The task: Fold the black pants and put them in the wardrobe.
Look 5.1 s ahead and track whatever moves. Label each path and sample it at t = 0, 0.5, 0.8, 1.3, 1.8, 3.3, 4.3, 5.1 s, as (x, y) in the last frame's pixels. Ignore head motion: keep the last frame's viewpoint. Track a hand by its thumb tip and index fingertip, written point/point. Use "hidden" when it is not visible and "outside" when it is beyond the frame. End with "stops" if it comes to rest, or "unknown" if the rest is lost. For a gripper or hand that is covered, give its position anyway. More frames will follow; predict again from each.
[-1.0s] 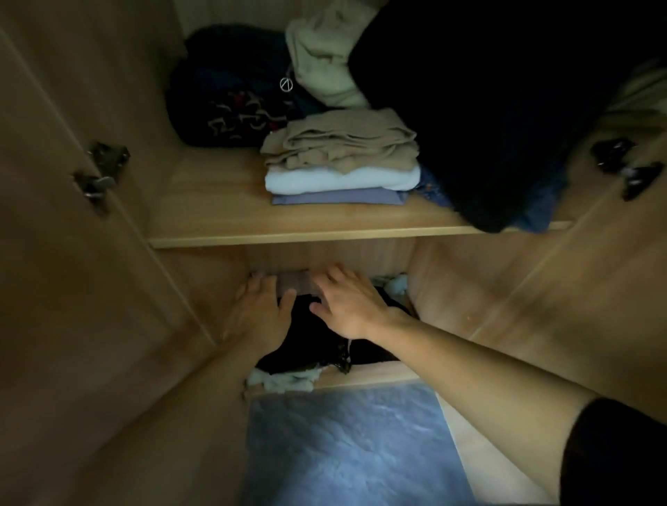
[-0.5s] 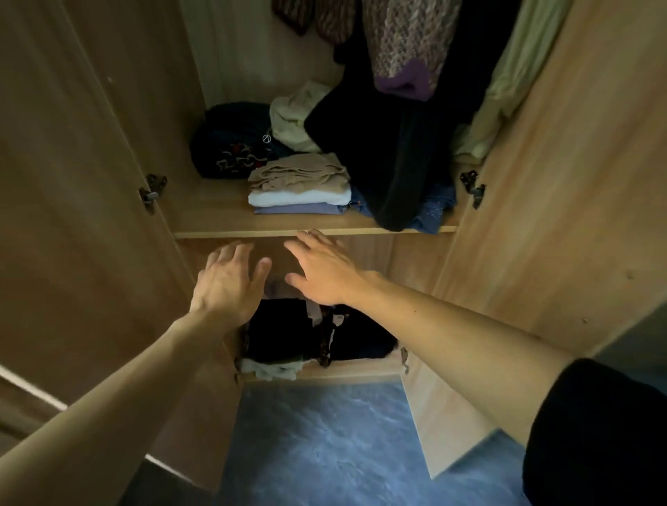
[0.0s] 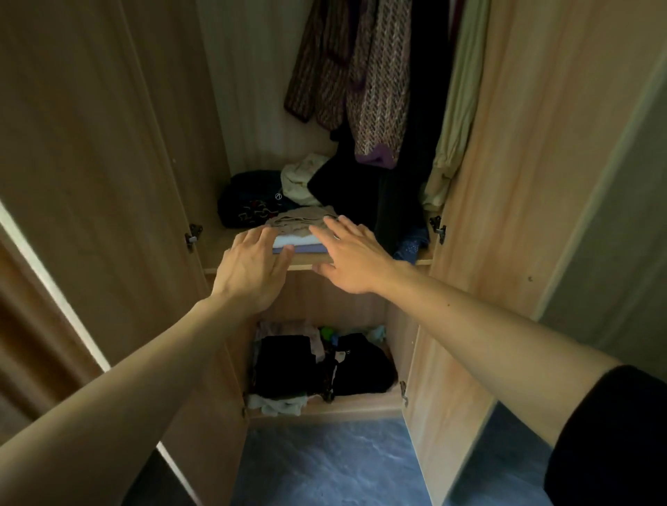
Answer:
light wooden wardrobe door: (516, 214) (516, 214) (516, 214) (563, 164) (554, 156) (392, 169) (388, 165) (386, 161)
left hand: (289, 244)/(277, 233) (315, 267)/(304, 252) (426, 257)/(408, 228) (554, 225)/(526, 205) (521, 195)/(495, 181) (306, 191)/(296, 179) (321, 173)/(310, 173) (282, 180)/(272, 168)
right hand: (312, 263)/(313, 222) (359, 287)/(368, 237) (474, 276)/(487, 222) (623, 207)/outside (591, 191)/(650, 132) (337, 188)/(344, 142) (341, 177)/(331, 141) (307, 192)/(307, 155)

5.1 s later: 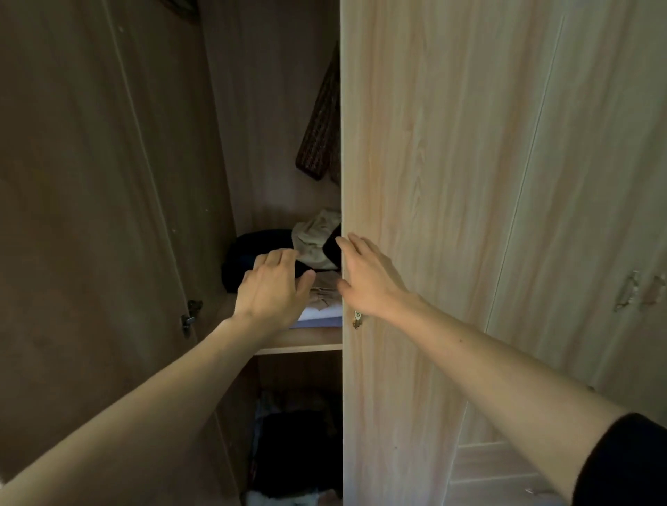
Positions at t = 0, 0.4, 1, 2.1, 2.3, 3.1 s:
light wooden wardrobe door: (83, 266) (83, 266) (109, 254) (203, 272) (224, 262) (222, 213)
left hand: (310, 269)/(297, 250) (250, 294)/(236, 263) outside (162, 294)/(108, 216) (245, 284)/(228, 232) (337, 241)/(320, 194)
right hand: (340, 279)/(339, 233) (281, 319)/(288, 260) (77, 337)/(92, 258) (248, 329)/(259, 270) (303, 309)/(312, 253) (363, 234)/(386, 193)

